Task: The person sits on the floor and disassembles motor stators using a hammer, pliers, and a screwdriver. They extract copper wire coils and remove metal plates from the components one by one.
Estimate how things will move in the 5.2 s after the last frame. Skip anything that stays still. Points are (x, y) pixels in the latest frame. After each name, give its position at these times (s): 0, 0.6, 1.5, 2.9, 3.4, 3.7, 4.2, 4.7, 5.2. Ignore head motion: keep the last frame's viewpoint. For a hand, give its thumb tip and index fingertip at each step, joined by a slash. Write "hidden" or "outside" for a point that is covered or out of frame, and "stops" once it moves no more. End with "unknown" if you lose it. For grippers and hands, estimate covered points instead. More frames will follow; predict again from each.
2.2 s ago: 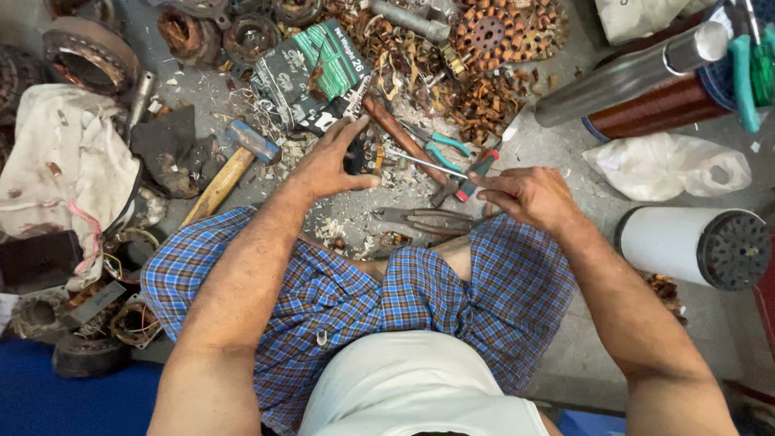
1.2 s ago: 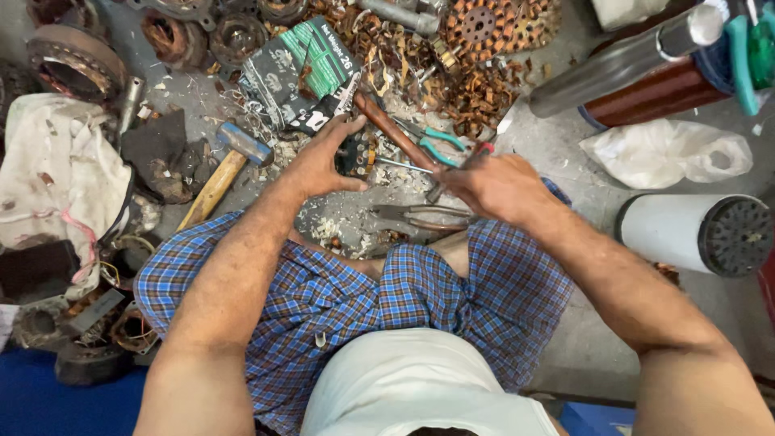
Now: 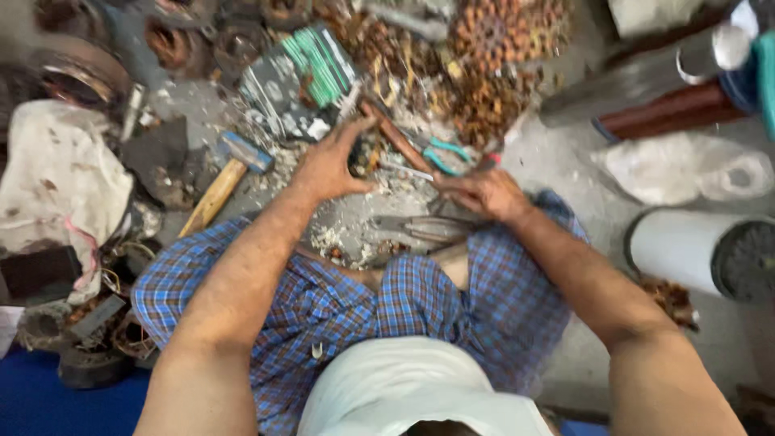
red-handled screwdriver: (430, 177) (461, 302) (393, 334) stops
grey slotted stator with copper coil remnants: (362, 155) (325, 153) (324, 161) (357, 185) (342, 155) (345, 163) (337, 153) (347, 152) (363, 162)
teal-handled long-nose pliers: (438, 150) (438, 150) (438, 150) (400, 252) (417, 205) (514, 114) (426, 176) (430, 213) (425, 222)
left hand: (375, 193)/(372, 117) (319, 150)/(314, 108) (274, 138)/(305, 136) (325, 149)/(326, 140) (305, 151)/(312, 128) (323, 152)/(310, 125) (327, 158)/(302, 124) (334, 149)/(304, 126) (370, 165)/(355, 138)
right hand: (447, 202)/(434, 184) (469, 220)/(473, 207) (422, 157)/(452, 160) (397, 258)/(404, 280) (403, 227)/(400, 237) (508, 139)/(522, 127) (429, 202)/(432, 185) (426, 232)/(418, 234) (405, 238)/(417, 245)

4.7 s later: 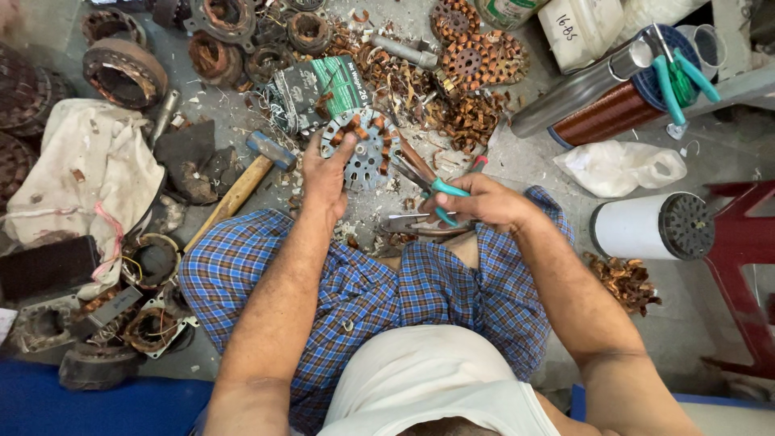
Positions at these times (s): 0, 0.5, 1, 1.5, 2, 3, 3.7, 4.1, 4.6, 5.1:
grey slotted stator with copper coil remnants: (361, 149) (375, 156) (363, 160) (361, 158) (362, 156) (387, 175) (366, 157) (368, 161) (378, 172) (380, 172)
teal-handled long-nose pliers: (436, 189) (428, 206) (472, 163) (443, 195) (426, 223) (408, 236) (503, 139) (476, 167) (445, 205) (434, 200)
left hand: (356, 140)/(320, 132) (382, 156)/(367, 137) (361, 156)/(333, 138) (360, 144)/(321, 142) (363, 141)/(321, 137) (390, 171)/(379, 150) (368, 148)/(344, 127) (369, 147)/(340, 139) (377, 148)/(354, 139) (380, 153)/(351, 140)
right hand: (437, 200)/(427, 209) (414, 217)/(421, 228) (483, 180)/(482, 170) (440, 208)/(436, 213) (440, 206)/(423, 226) (414, 238)/(404, 263) (496, 155)/(504, 152) (474, 182)/(467, 190) (451, 210)/(436, 221) (433, 217)/(439, 221)

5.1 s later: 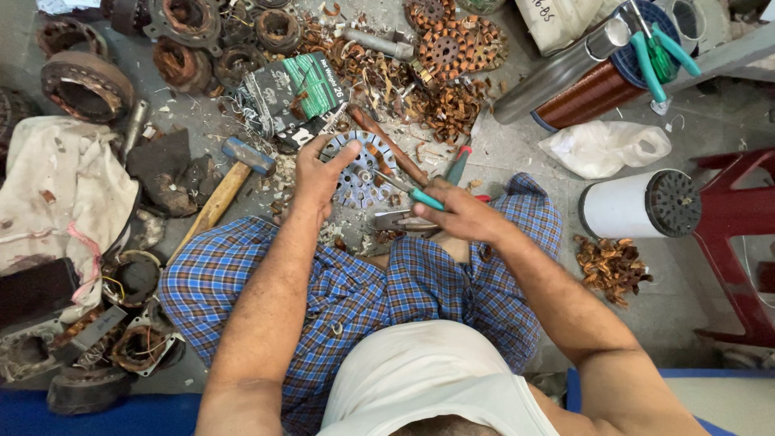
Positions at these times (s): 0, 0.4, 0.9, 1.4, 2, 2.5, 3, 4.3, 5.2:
grey slotted stator with copper coil remnants: (360, 168) (348, 162) (352, 162) (354, 168) (363, 190) (363, 193) (364, 204) (353, 179) (355, 165)
teal-handled long-nose pliers: (417, 194) (464, 135) (441, 166) (432, 193) (418, 224) (411, 239) (410, 243) (427, 208) (480, 175)
left hand: (358, 149)/(329, 137) (346, 150)/(311, 140) (351, 151)/(319, 143) (358, 154)/(325, 140) (371, 173)/(361, 150) (377, 187)/(365, 164) (386, 189)/(363, 170) (363, 168)/(339, 163) (327, 187)/(307, 165)
right hand: (416, 211)/(423, 214) (456, 157)/(454, 153) (442, 185)/(433, 180) (437, 205)/(425, 212) (417, 239)/(424, 255) (421, 231)/(428, 261) (404, 248)/(410, 235) (412, 224)/(416, 225) (459, 208)/(472, 199)

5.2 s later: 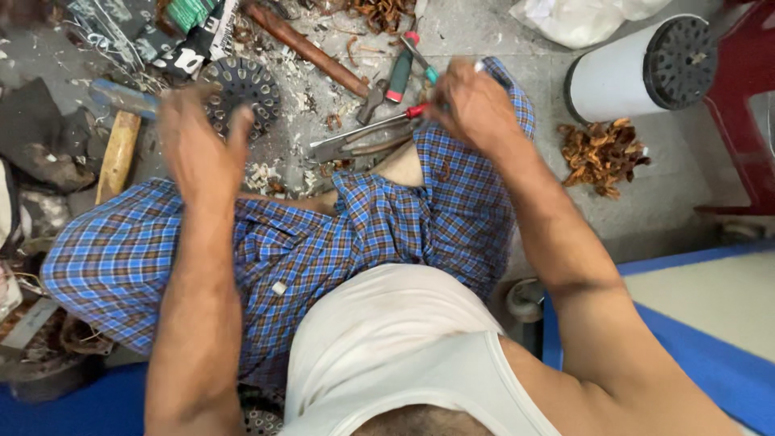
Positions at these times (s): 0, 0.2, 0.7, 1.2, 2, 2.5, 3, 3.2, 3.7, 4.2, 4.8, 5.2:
teal-handled long-nose pliers: (429, 70) (403, 74) stops
handful of copper coil scraps: hidden hidden hidden hidden hidden hidden (145, 137) (159, 134) (149, 128) (96, 112) (320, 65) outside
left hand: (249, 117)/(214, 92) (365, 238)/(362, 202) (362, 254)/(351, 254) (263, 181)/(258, 178) (152, 166)/(129, 158) (179, 191)/(154, 176) (157, 148)/(134, 133) (181, 153)/(136, 109) (173, 146)/(140, 124) (139, 115)/(104, 104) (325, 124)/(311, 76) (168, 117)/(143, 101)
right hand: (424, 115)/(440, 101) (437, 178)/(433, 133) (330, 183)/(313, 176) (313, 187)/(312, 183) (294, 126)/(288, 118) (299, 113)/(291, 111) (294, 122)/(282, 122) (294, 123)/(281, 124) (293, 124)/(282, 127) (284, 126)/(278, 116) (337, 25)/(307, 34) outside

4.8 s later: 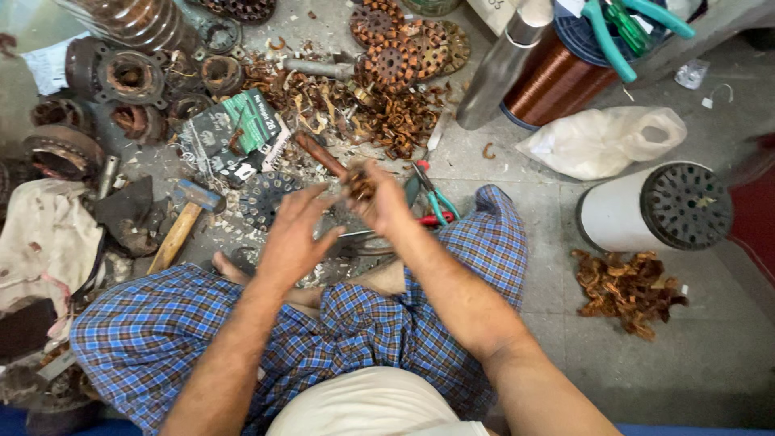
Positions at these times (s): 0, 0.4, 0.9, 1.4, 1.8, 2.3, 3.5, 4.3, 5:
grey slotted stator with copper coil remnants: (269, 201) (269, 201) (269, 201) (271, 212) (288, 203) (222, 194) outside hidden hidden
handful of copper coil scraps: (360, 187) (414, 125) hidden hidden hidden hidden hidden hidden hidden
steel motor shaft: hidden hidden hidden (313, 206) (320, 212) (323, 202) (313, 209) (333, 197) (333, 197)
left hand: (342, 233)/(336, 198) (238, 217)/(228, 205) (266, 220)/(255, 207) (289, 228)/(269, 207) (294, 220)/(281, 201) (244, 208)/(226, 204) outside outside outside
right hand: (374, 161)/(352, 165) (459, 101)/(450, 108) (332, 190)/(333, 176) (307, 217)/(312, 199) (310, 219)/(322, 211) (329, 214)/(343, 212) (316, 224)/(329, 207) (315, 200)/(335, 186) (314, 198)/(333, 188)

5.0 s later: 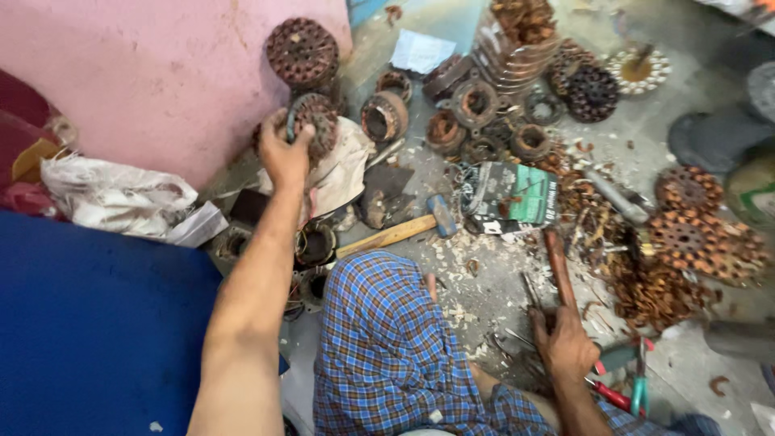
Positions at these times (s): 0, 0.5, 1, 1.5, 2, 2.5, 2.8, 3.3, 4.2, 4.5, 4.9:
bare steel pincers: (535, 366) (535, 366) (535, 366) (535, 366) (539, 405) (522, 355) (525, 348) (529, 348) (512, 342) (513, 344) (524, 337)
round stator with full brown copper windings: (312, 126) (490, 238) (499, 264) (513, 268) (505, 277) (513, 303) stops
left hand: (311, 125)/(286, 108) (474, 235)/(478, 222) (487, 256)/(493, 242) (526, 279)/(520, 260) (521, 292)/(518, 274) (518, 321)/(534, 297) (514, 322)/(530, 296) (510, 319)/(526, 300) (513, 320)/(528, 297) (511, 324)/(526, 295) (518, 322)/(531, 291)
right hand: (532, 313)/(552, 317) (539, 340)/(554, 334) (547, 345)/(567, 342) (531, 394)/(546, 381) (557, 421)/(561, 413) (529, 387)/(550, 399) (528, 380)/(536, 395) (536, 379)/(544, 396) (508, 372)/(521, 367) (505, 369)/(525, 357) (529, 362)/(520, 371)

